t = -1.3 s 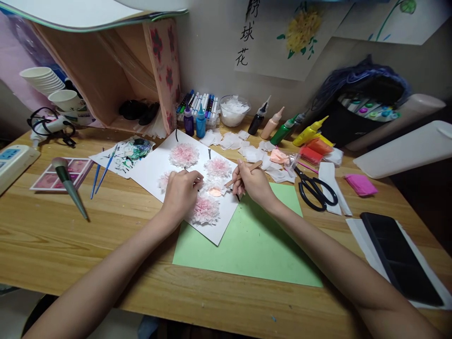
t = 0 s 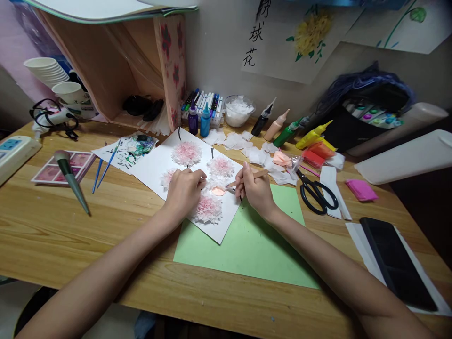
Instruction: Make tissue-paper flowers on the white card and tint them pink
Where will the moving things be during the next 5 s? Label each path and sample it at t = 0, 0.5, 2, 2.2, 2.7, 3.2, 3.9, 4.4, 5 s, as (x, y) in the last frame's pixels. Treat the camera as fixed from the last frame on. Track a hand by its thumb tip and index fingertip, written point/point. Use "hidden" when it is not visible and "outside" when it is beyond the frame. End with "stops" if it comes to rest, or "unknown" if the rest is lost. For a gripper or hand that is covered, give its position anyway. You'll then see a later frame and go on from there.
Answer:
wooden craft stick: (246, 180) (259, 189) (267, 185) (246, 193) (236, 198) (232, 196) (239, 207) (279, 173) (284, 170)
left hand: (202, 182)/(206, 181) (202, 181)/(206, 181) (203, 183)/(205, 178) (203, 187)/(205, 177) (203, 181)/(205, 178) (203, 181)/(206, 179) (201, 181)/(206, 182) (203, 180)/(206, 178) (198, 176)/(206, 172)
right hand: (243, 163)/(238, 186) (259, 172)/(247, 192) (269, 171)/(255, 185) (242, 183)/(235, 196) (225, 194)/(223, 204) (223, 191)/(222, 204) (230, 203)/(228, 216) (267, 163)/(264, 164) (272, 161)/(273, 162)

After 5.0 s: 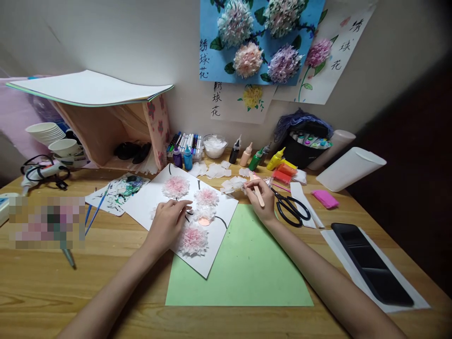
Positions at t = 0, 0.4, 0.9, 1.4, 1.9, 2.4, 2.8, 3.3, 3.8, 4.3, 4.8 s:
wooden craft stick: (258, 193) (259, 198) (248, 200) (228, 224) (228, 233) (227, 226) (230, 217) (225, 228) (221, 204) (246, 206) (253, 204)
white tissue petal: hidden (243, 197) (234, 197) (208, 219) (207, 219) (207, 221) hidden hidden hidden hidden hidden
left hand: (186, 209)/(193, 204) (187, 209)/(194, 205) (186, 209)/(192, 205) (206, 220)/(204, 217) (202, 214)/(201, 215) (193, 207)/(195, 209) stops
right hand: (247, 187)/(249, 187) (245, 193)/(249, 192) (239, 193)/(238, 194) (211, 221)/(215, 221) (226, 227)/(219, 241) (220, 218)/(219, 235) (228, 203)/(223, 225) (217, 221)/(216, 237) (214, 189)/(214, 212) (234, 207)/(236, 202) (238, 201)/(239, 198)

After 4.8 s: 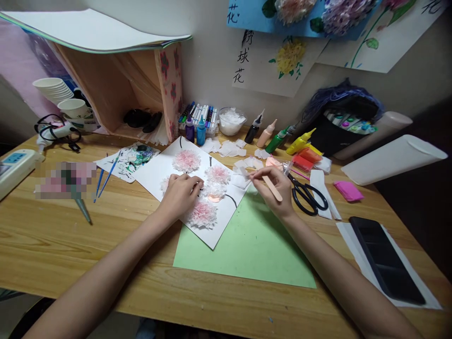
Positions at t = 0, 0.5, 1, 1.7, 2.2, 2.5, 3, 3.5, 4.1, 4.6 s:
wooden craft stick: (270, 186) (237, 199) (245, 197) (236, 204) (234, 187) (231, 210) (230, 205) (227, 185) (261, 188) (268, 188)
white tissue petal: (245, 176) (214, 196) (217, 198) (214, 195) hidden hidden hidden hidden hidden hidden
left hand: (201, 183)/(204, 187) (209, 192)/(211, 189) (212, 193)/(213, 189) (201, 184)/(205, 182) stops
right hand: (253, 180)/(255, 178) (223, 196)/(222, 193) (232, 188)/(228, 191) (231, 196)/(224, 211) (236, 170)/(228, 192) (227, 205)/(225, 221) (224, 199)/(222, 213) (222, 172)/(220, 194) (247, 190)/(251, 183) (249, 179)/(254, 179)

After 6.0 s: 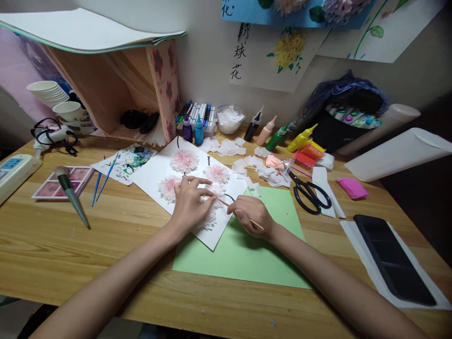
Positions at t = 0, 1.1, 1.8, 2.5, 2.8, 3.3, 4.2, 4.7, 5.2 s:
wooden craft stick: (241, 214) (251, 197) (237, 214) (264, 185) (264, 185) (272, 185) (239, 202) (239, 213) (234, 218)
white tissue petal: hidden hidden hidden hidden hidden (253, 187) (219, 199) (216, 195) (216, 194)
left hand: (216, 196)/(216, 199) (193, 185)/(198, 183) (193, 185)/(198, 184) (192, 186)/(198, 184) (192, 185)/(198, 183) (190, 186)/(198, 184) (214, 194)/(215, 188) (211, 193)/(213, 186) (211, 192)/(213, 186)
right hand: (237, 210)/(227, 218) (249, 184)/(239, 203) (229, 209)/(225, 215) (262, 170)/(251, 189) (249, 185)/(255, 181) (263, 186)/(267, 183) (224, 200)/(231, 198) (234, 208)/(230, 219) (226, 215)/(226, 223)

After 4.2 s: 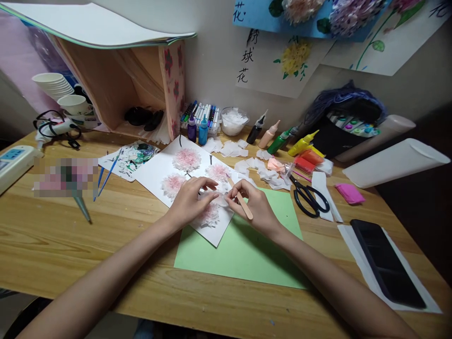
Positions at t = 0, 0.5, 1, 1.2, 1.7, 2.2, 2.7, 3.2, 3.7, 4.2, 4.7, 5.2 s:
wooden craft stick: (242, 202) (243, 213) (237, 218) (236, 213) (234, 200) (242, 194) (238, 204) (234, 188) (265, 189) (250, 193) (242, 193) (242, 193)
white tissue petal: hidden hidden hidden hidden hidden hidden hidden hidden (252, 183) (223, 191) (220, 195) (222, 198)
left hand: (217, 194)/(218, 188) (214, 192)/(216, 186) (214, 192)/(216, 185) (213, 188)/(213, 183) (203, 180)/(203, 181) (204, 181)/(203, 181) (204, 182)/(203, 183) (204, 182)/(203, 183) (203, 182)/(203, 183) (221, 191)/(220, 193) (221, 197)/(218, 200) (221, 200)/(218, 203)
right hand: (227, 199)/(234, 198) (238, 207)/(233, 218) (230, 214)/(229, 223) (230, 208)/(227, 218) (230, 191)/(230, 208) (237, 180)/(232, 202) (231, 196)/(229, 212) (230, 175)/(235, 201) (255, 187)/(259, 186) (229, 191)/(239, 188) (225, 196)/(233, 190) (225, 204)/(235, 191)

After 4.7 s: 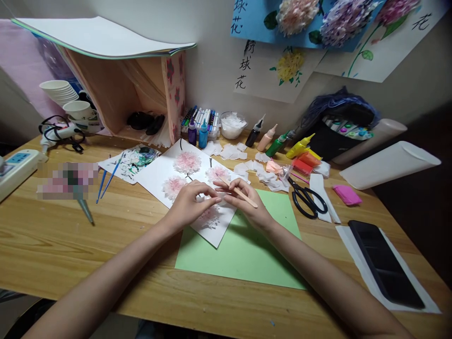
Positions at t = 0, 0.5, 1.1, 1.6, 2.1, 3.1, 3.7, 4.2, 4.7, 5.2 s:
wooden craft stick: (242, 194) (241, 194) (242, 198) (246, 199) (231, 206) (229, 202) (229, 188) (266, 181) (258, 184) (263, 184)
left hand: (221, 199)/(218, 201) (221, 201)/(218, 204) (222, 202)/(218, 205) (211, 194)/(209, 196) (207, 191)/(205, 194) (200, 186)/(202, 195) (201, 185)/(202, 195) (200, 185)/(202, 194) (200, 185)/(202, 193) (200, 184)/(203, 189)
right hand: (225, 198)/(233, 192) (225, 205)/(235, 193) (224, 205)/(234, 196) (253, 191)/(235, 199) (232, 202)/(223, 213) (233, 192)/(225, 211) (229, 171)/(224, 194) (253, 171)/(251, 176) (247, 179)/(250, 180) (248, 178)/(256, 179)

